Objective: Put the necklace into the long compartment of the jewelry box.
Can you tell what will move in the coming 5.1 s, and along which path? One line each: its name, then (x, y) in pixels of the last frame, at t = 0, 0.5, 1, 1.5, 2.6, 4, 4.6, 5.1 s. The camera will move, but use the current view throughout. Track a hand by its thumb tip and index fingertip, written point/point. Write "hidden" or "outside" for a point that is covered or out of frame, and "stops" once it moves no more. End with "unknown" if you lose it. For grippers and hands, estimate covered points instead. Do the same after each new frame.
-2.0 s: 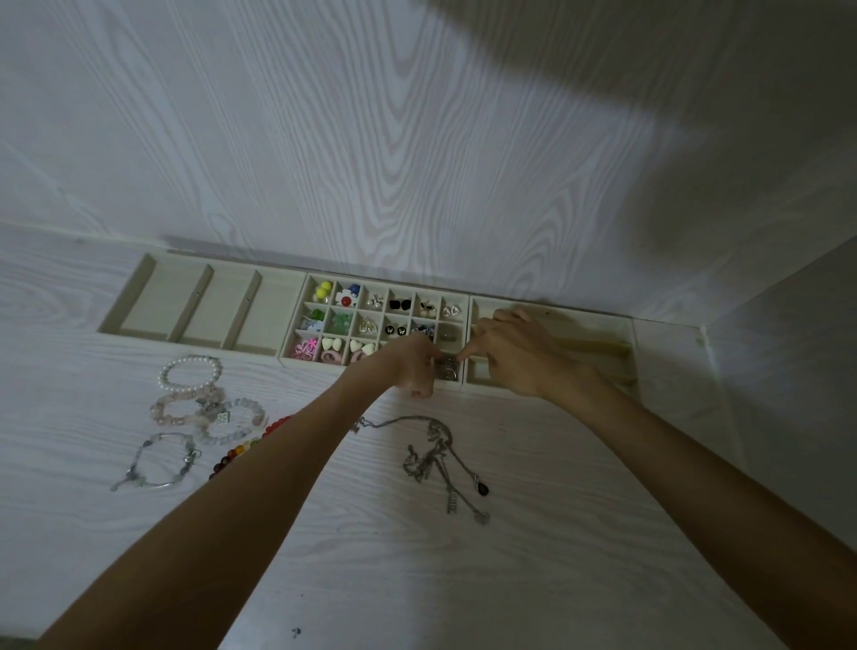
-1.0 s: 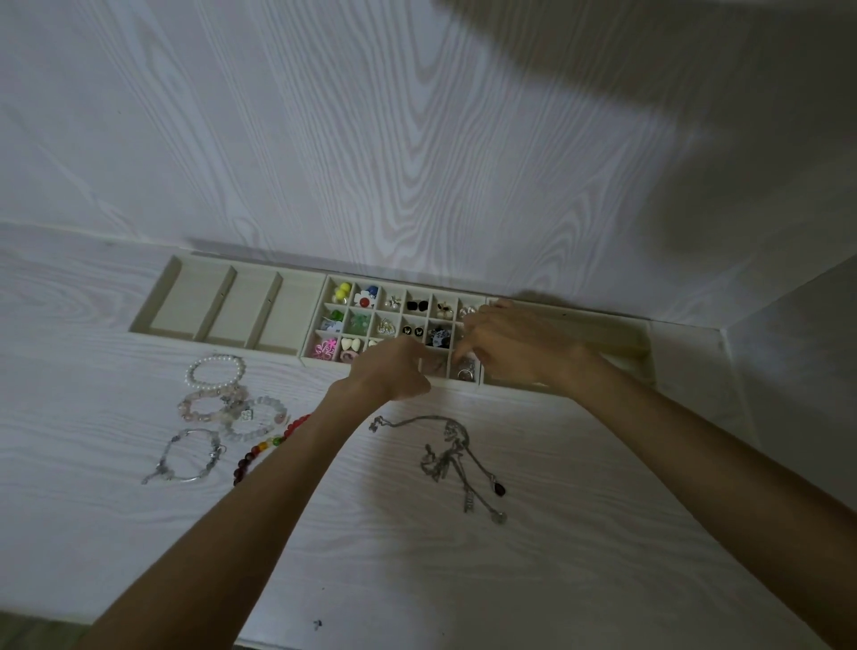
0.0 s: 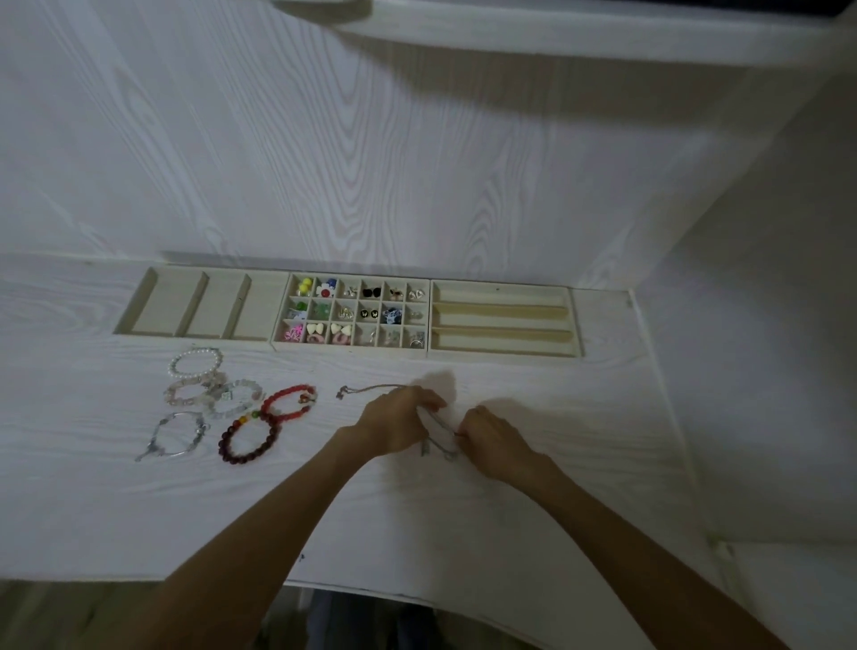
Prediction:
necklace with black pendant: (420, 401) (470, 373) (484, 304) (512, 262) (505, 287) (501, 300) stops
left hand: (423, 428)/(443, 399) (472, 379)/(482, 376) (445, 313)/(452, 312) (477, 266)/(484, 263) (465, 290)/(466, 285) (448, 278)/(449, 275) (454, 296)/(454, 293) (448, 289)/(446, 287)
right hand: (457, 432)/(465, 435) (496, 360)/(486, 361) (576, 300)/(564, 297) (598, 263)/(588, 264) (555, 297)/(561, 292) (589, 289)/(560, 291) (587, 306)/(543, 291) (579, 306)/(538, 290)

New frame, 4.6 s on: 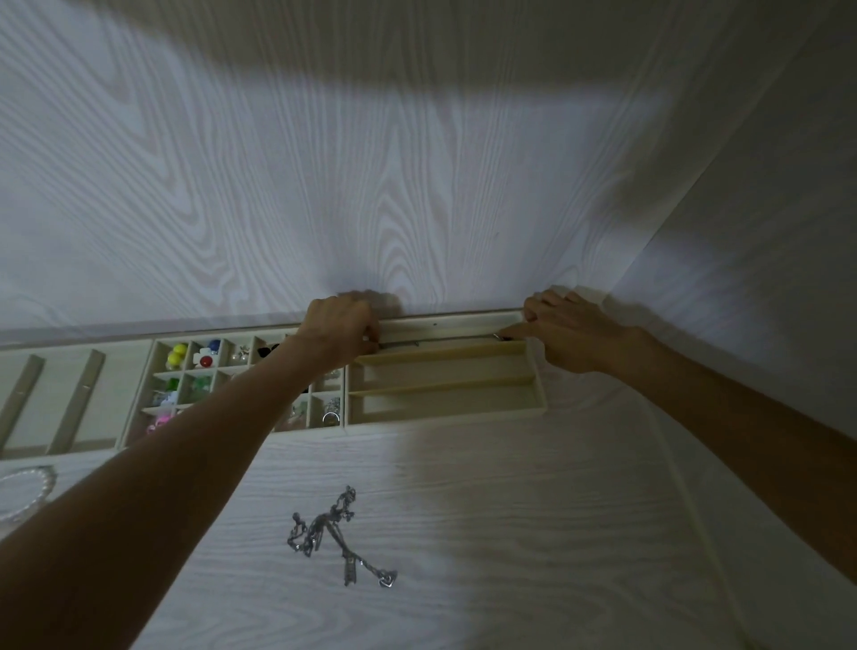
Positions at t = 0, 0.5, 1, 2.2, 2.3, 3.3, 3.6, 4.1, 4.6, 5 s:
necklace with rounded silver pendant: (348, 548) (348, 548) (348, 548) (348, 548) (348, 548) (403, 542) (396, 478) (493, 316) (475, 335) (422, 356)
left hand: (379, 340)/(381, 335) (371, 333)/(370, 328) (348, 346)/(386, 326) (294, 423)/(305, 402) (294, 480)/(309, 457) (382, 574)/(386, 570) (370, 497)/(375, 489) (456, 319)/(460, 315) (444, 343)/(447, 338) (388, 359)/(394, 356)
right hand: (548, 334)/(492, 319) (539, 335)/(486, 320) (536, 337)/(489, 315) (471, 442)/(442, 425) (431, 511)/(407, 487) (440, 543)/(422, 537) (515, 490)/(510, 483) (615, 292)/(609, 293) (563, 327)/(561, 332) (506, 364)/(507, 348)

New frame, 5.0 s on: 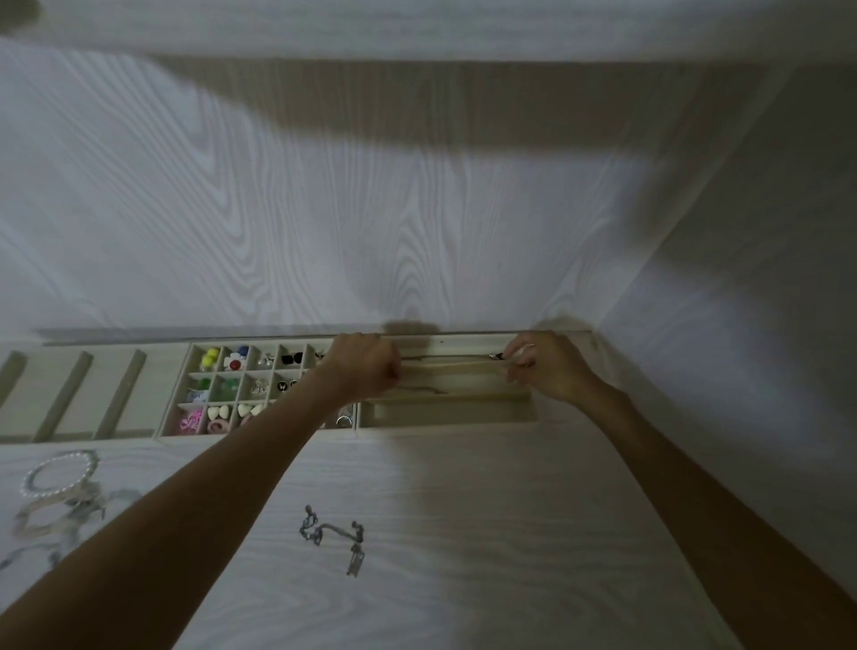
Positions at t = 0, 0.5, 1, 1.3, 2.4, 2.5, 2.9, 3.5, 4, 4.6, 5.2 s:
necklace with rounded silver pendant: (428, 370) (433, 384) (435, 386) (432, 387) (439, 386) (440, 386) (430, 387) (434, 385) (442, 386) (440, 385) (447, 384)
left hand: (397, 371)/(403, 368) (386, 378)/(386, 375) (378, 370)/(376, 358) (380, 369)/(376, 366) (379, 368)/(373, 365) (380, 369)/(375, 367) (381, 381)/(389, 379) (373, 379)/(380, 379) (379, 383)/(387, 375) (380, 381)/(366, 385) (321, 436)/(330, 418)
right hand: (504, 380)/(505, 365) (492, 380)/(494, 373) (500, 377)/(496, 374) (502, 379)/(506, 376) (529, 362)/(490, 359) (496, 364)/(464, 364) (450, 378)/(423, 385) (479, 363)/(456, 366) (550, 387)/(502, 372) (548, 381)/(502, 370) (472, 460)/(445, 450)

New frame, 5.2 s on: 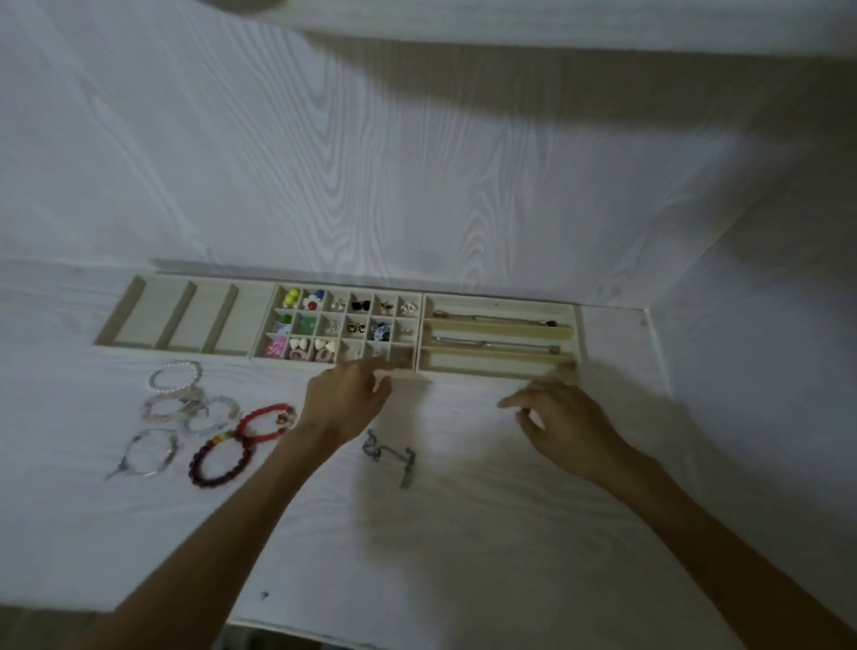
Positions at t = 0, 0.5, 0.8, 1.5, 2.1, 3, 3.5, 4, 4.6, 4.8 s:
necklace with rectangular silver pendant: (390, 453) (392, 457) (392, 457) (471, 474) (486, 399) (523, 355) (502, 365) (499, 370) stops
left hand: (387, 372)/(395, 360) (361, 471)/(374, 451) (362, 463)/(374, 438) (472, 498)/(468, 498) (429, 418)/(442, 417) (468, 360)/(475, 355) (446, 360)/(443, 352) (436, 361)/(431, 359) (430, 351)/(435, 353) (436, 345)/(433, 347)
right hand: (518, 408)/(494, 398) (394, 481)/(416, 461) (404, 483)/(412, 482) (486, 481)/(495, 470) (582, 379)/(573, 368) (614, 339)/(608, 334) (575, 374)/(585, 370) (564, 368)/(562, 363) (565, 373)/(557, 371) (572, 374)/(561, 374)

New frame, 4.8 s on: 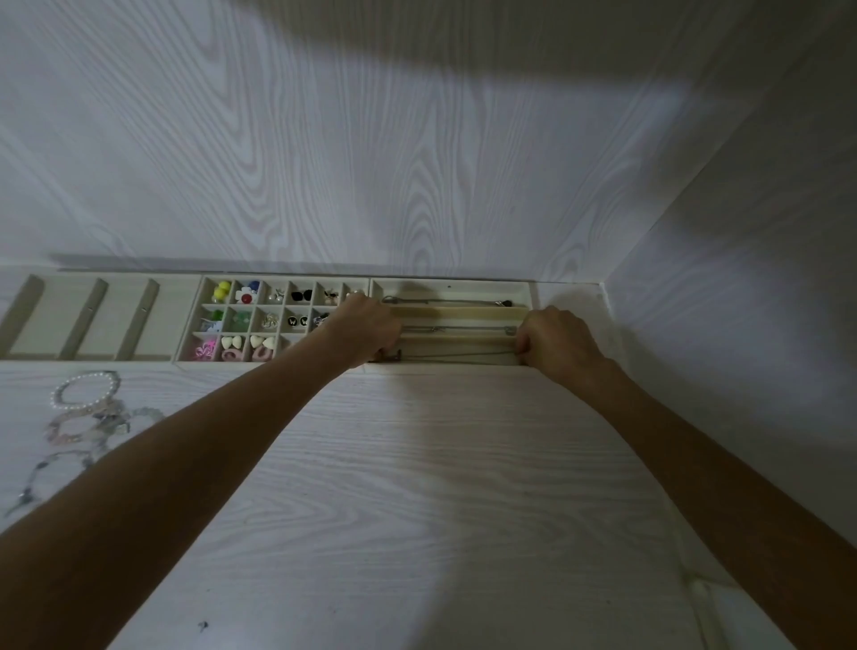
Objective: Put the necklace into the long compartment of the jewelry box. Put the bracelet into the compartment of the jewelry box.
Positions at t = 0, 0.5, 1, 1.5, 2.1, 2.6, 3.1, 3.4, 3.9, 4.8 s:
left hand: (385, 332)/(384, 335) (345, 365)/(383, 333) (361, 375)/(397, 342) (360, 371)/(381, 335) (362, 372)/(386, 331) (381, 370)/(415, 336) (369, 375)/(403, 335) (357, 374)/(388, 337) (357, 375)/(387, 343) (99, 408)/(126, 383)
right hand: (529, 354)/(519, 354) (563, 363)/(521, 347) (560, 368)/(515, 351) (547, 355)/(515, 349) (551, 352)/(521, 348) (477, 348)/(455, 337) (499, 349)/(474, 340) (549, 347)/(517, 346) (547, 350)/(520, 352) (346, 386)/(328, 394)

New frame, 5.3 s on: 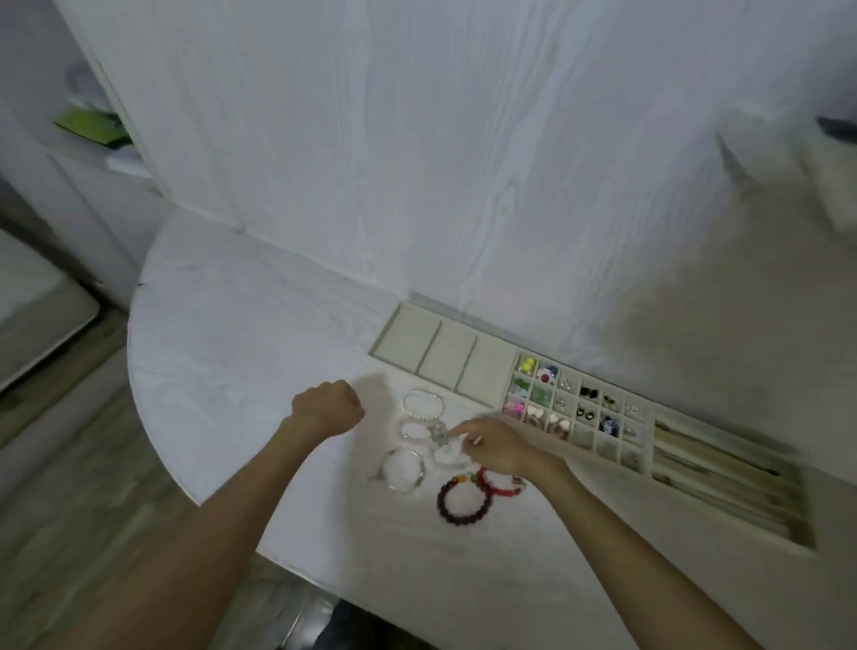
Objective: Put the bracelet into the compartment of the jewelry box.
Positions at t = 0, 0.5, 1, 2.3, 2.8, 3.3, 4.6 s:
white pearl bracelet: (423, 403) (419, 402) (416, 413) (405, 320) stops
left hand: (354, 408)/(356, 411) (397, 397)/(396, 392) (405, 399)/(409, 397) (398, 305)/(409, 309) (375, 330)/(392, 323) (379, 339)/(386, 338) (378, 367)/(391, 364)
right hand: (469, 441)/(447, 435) (436, 434)/(427, 412) (429, 440)/(428, 417) (422, 323)/(424, 323) (436, 324)/(433, 318) (416, 337)/(425, 335) (449, 409)/(453, 394)

